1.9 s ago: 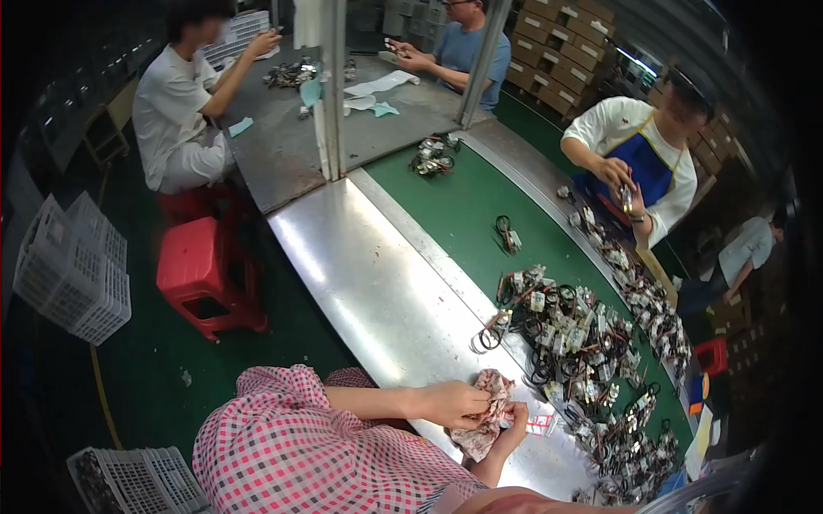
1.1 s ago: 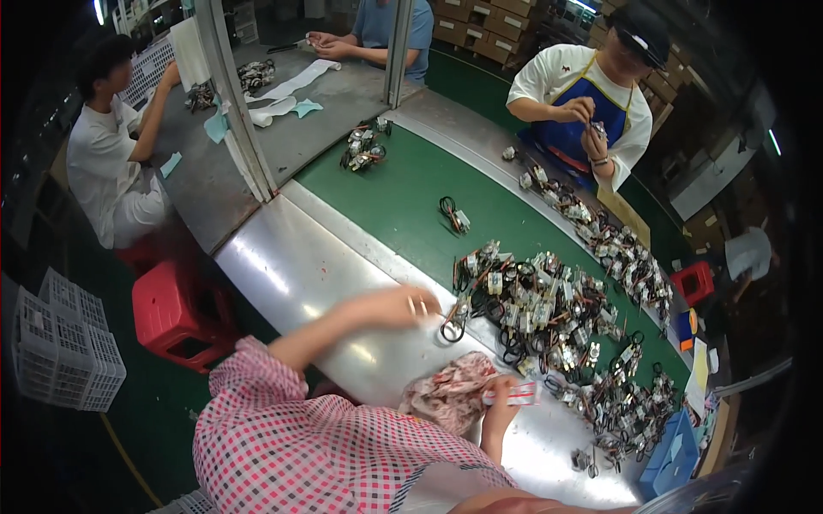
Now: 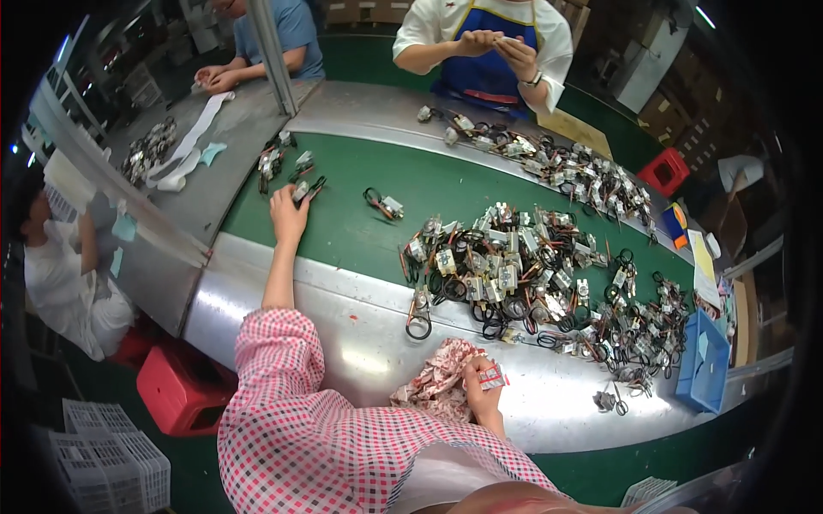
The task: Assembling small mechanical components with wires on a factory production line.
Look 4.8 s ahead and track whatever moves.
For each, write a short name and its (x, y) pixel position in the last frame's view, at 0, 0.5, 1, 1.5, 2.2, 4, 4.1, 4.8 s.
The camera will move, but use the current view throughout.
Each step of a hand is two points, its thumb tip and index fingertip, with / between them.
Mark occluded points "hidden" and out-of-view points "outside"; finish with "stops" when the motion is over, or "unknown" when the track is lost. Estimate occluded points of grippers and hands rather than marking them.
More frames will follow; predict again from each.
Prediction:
red and silver glue tube: (491, 378) (483, 383) (625, 376) (592, 409) (587, 396) (498, 384) (498, 381) (528, 379)
red-stained rag: (440, 380) (440, 380) (440, 380) (440, 380) (440, 380) (447, 378) (448, 379) (460, 390)
metal thermostat with coiled black wire: (305, 191) (283, 218) (471, 290) (486, 349) (485, 341) (399, 235) (399, 235) hidden
left hand: (306, 199)/(292, 185) (268, 200)/(271, 205) (490, 320)/(488, 227) (508, 377)/(517, 291) (509, 369)/(516, 289) (413, 384)/(418, 364) (417, 388)/(423, 368) (448, 402)/(447, 391)
right hand: (469, 366)/(468, 376) (462, 374)/(463, 382) (643, 357)/(614, 350) (590, 385)/(568, 376) (580, 368)/(559, 359) (475, 375)/(472, 383) (474, 372)/(470, 380) (526, 365)/(512, 377)

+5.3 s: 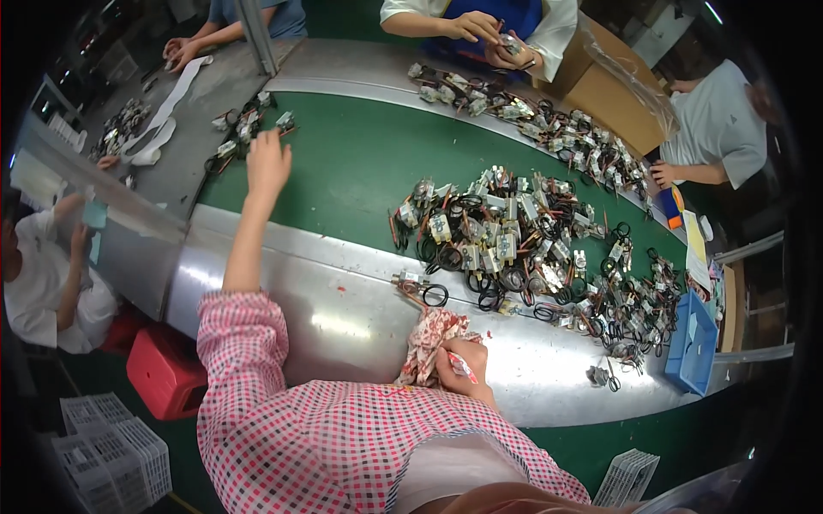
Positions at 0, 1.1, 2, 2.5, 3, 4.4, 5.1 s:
red and silver glue tube: (462, 366) (608, 412) (606, 392) (603, 383) (601, 384) (463, 381) (575, 326)
metal thermostat with coiled black wire: (284, 123) (508, 305) (504, 304) (501, 300) (499, 296) (398, 187) (398, 187)
metal thermostat with coiled black wire: hidden hidden hidden hidden hidden (212, 139) (322, 179)
left hand: (286, 149)/(275, 132) (517, 335)/(530, 272) (515, 328)/(526, 269) unknown
right hand: (439, 350)/(442, 352) (628, 389)/(598, 366) (618, 371)/(586, 352) (613, 358)/(582, 343) (604, 350)/(577, 338) (459, 356)/(463, 358) (565, 300)/(555, 304)

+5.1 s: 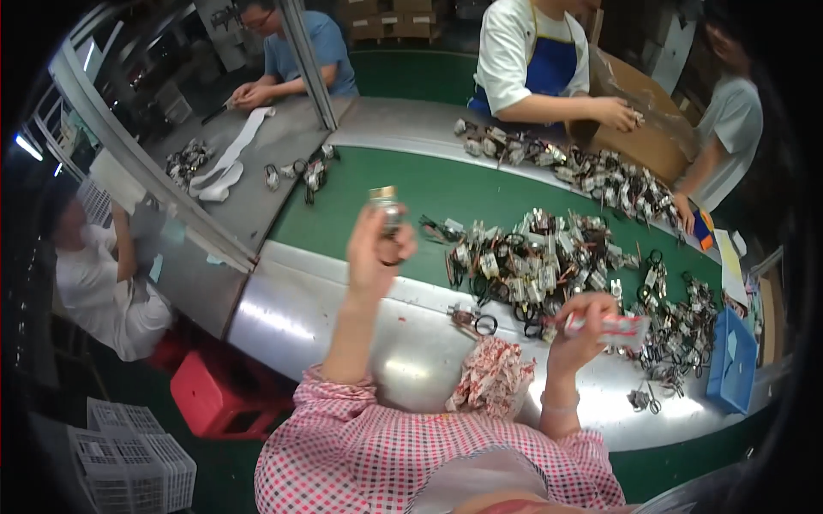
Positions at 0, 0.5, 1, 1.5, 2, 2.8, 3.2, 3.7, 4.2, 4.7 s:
red and silver glue tube: (607, 326) (625, 353) (624, 346) (623, 344) (626, 349) (480, 376) (497, 422) (524, 402) (523, 428) (518, 415)
red-stained rag: (491, 378) (491, 378) (491, 378) (491, 378) (491, 378) (480, 399) (489, 382) (507, 380) (508, 392) (505, 394)
metal thermostat with coiled black wire: (386, 216) (521, 308) (525, 311) (523, 310) (484, 324) (437, 339) (455, 349) (481, 362) (490, 367) (494, 367)
left hand: (376, 211)/(390, 192) (513, 293)/(540, 269) (519, 297)/(546, 275) (519, 295)/(545, 276) unknown
right hand: (596, 303)/(588, 309) (643, 340)/(619, 324) (627, 324)/(609, 315) (621, 317)/(603, 310) (631, 324)/(613, 318) (498, 377)/(494, 357) (481, 409)/(493, 377) (503, 395)/(517, 369) (501, 405)/(517, 380) (505, 398)/(512, 379)

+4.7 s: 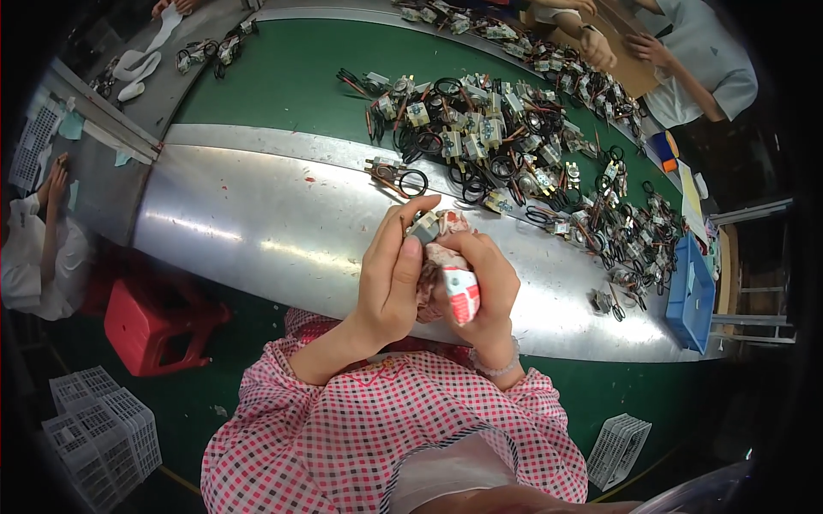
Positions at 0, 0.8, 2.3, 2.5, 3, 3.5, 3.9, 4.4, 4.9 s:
red and silver glue tube: (460, 293) (453, 278) (495, 236) (464, 253) (475, 225) (516, 255) (480, 249) (534, 251) (605, 305)
red-stained rag: (441, 261) (446, 247) (417, 255) (423, 264) (433, 268) (436, 283) (421, 250) stops
metal thermostat with coiled black wire: (424, 229) (425, 222) (346, 82) (364, 88) (364, 88) (364, 88) (364, 88) (364, 88) hidden
metal thermostat with coiled black wire: hidden hidden hidden hidden hidden hidden (219, 53) (212, 86) (461, 285)
left hand: (411, 239)/(427, 203) (411, 232)/(427, 201) (342, 85)/(336, 65) (364, 151)/(368, 133) (423, 252)/(423, 244) (419, 258)/(428, 227) (231, 59)/(219, 53) (198, 83)/(213, 76) (463, 271)/(497, 246)
right hand: (441, 269)/(449, 237) (441, 262)/(446, 233) (502, 219)/(485, 221) (452, 244)/(451, 242) (467, 223)/(455, 225) (519, 237)/(502, 246) (461, 233)/(465, 238) (516, 231)/(514, 240) (632, 286)/(598, 266)

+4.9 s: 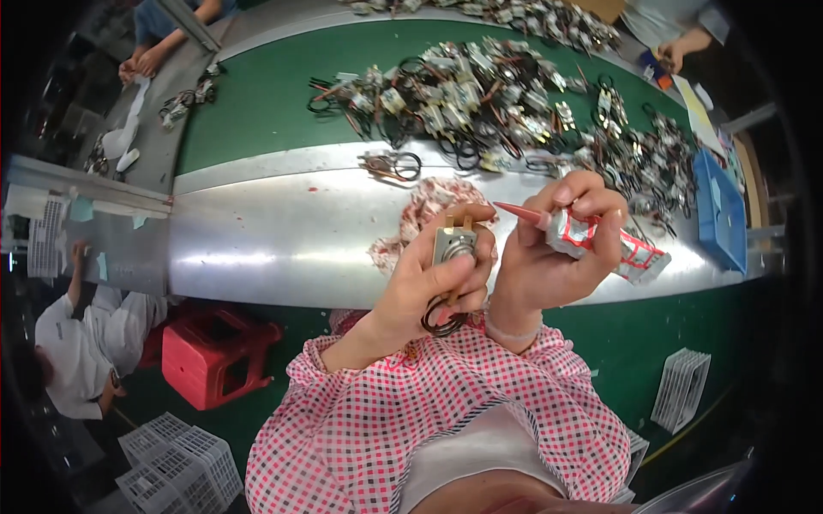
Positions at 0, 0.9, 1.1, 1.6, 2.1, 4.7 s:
red and silver glue tube: (602, 242) (602, 283) (597, 281) (594, 284) (585, 299) (520, 223)
red-stained rag: (422, 221) (422, 221) (422, 221) (422, 221) (422, 221) (465, 244)
metal thermostat with coiled black wire: (454, 253) (471, 281) (469, 279) (465, 275) (463, 269) (336, 137)
left hand: (449, 240)/(484, 208) (501, 302)/(508, 241) (498, 300)/(504, 239) (494, 291)/(500, 233) (492, 285)/(501, 227) (453, 256)/(450, 235)
right hand: (626, 216)/(584, 203) (610, 262)/(574, 265) (605, 259)/(569, 261) (590, 261)/(558, 260) (590, 277)/(557, 268) (493, 215)/(485, 220)

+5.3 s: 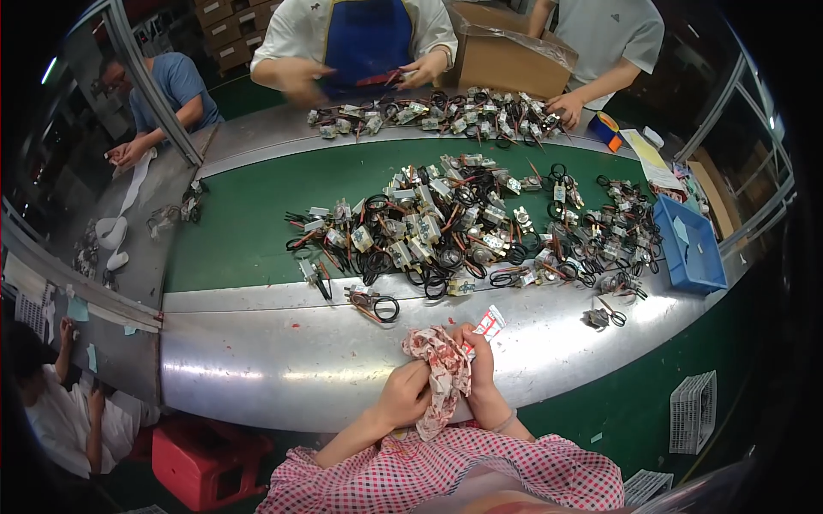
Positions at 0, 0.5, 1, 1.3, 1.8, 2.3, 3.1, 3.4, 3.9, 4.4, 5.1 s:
red and silver glue tube: (487, 325) (491, 330) (472, 342) (468, 340) (464, 344) (465, 346) (468, 343) (464, 345) (501, 327) (523, 364) (512, 350)
red-stained rag: (442, 370) (446, 369) (370, 391) stops
metal thermostat with coiled black wire: hidden hidden hidden hidden (143, 299) (143, 299) (149, 280) (152, 286) (228, 301) (388, 387) (395, 386)
left hand: (434, 383)/(431, 376) (434, 378)/(433, 365) (99, 354)/(66, 382) (83, 380)/(63, 401) (146, 338)/(117, 346) (172, 339)/(146, 341) (168, 280)/(156, 272) (171, 282)/(166, 282) (230, 286)/(233, 275) (421, 382)/(410, 332) (426, 379)/(411, 334)
right hand: (467, 330)/(462, 345) (483, 324)/(480, 339) (444, 338)/(447, 343) (439, 337)/(442, 339) (435, 342)/(439, 346) (435, 342)/(438, 347) (437, 341)/(442, 345) (433, 340)/(439, 346) (484, 316)/(476, 328) (527, 334)/(498, 346) (498, 320)/(483, 336)

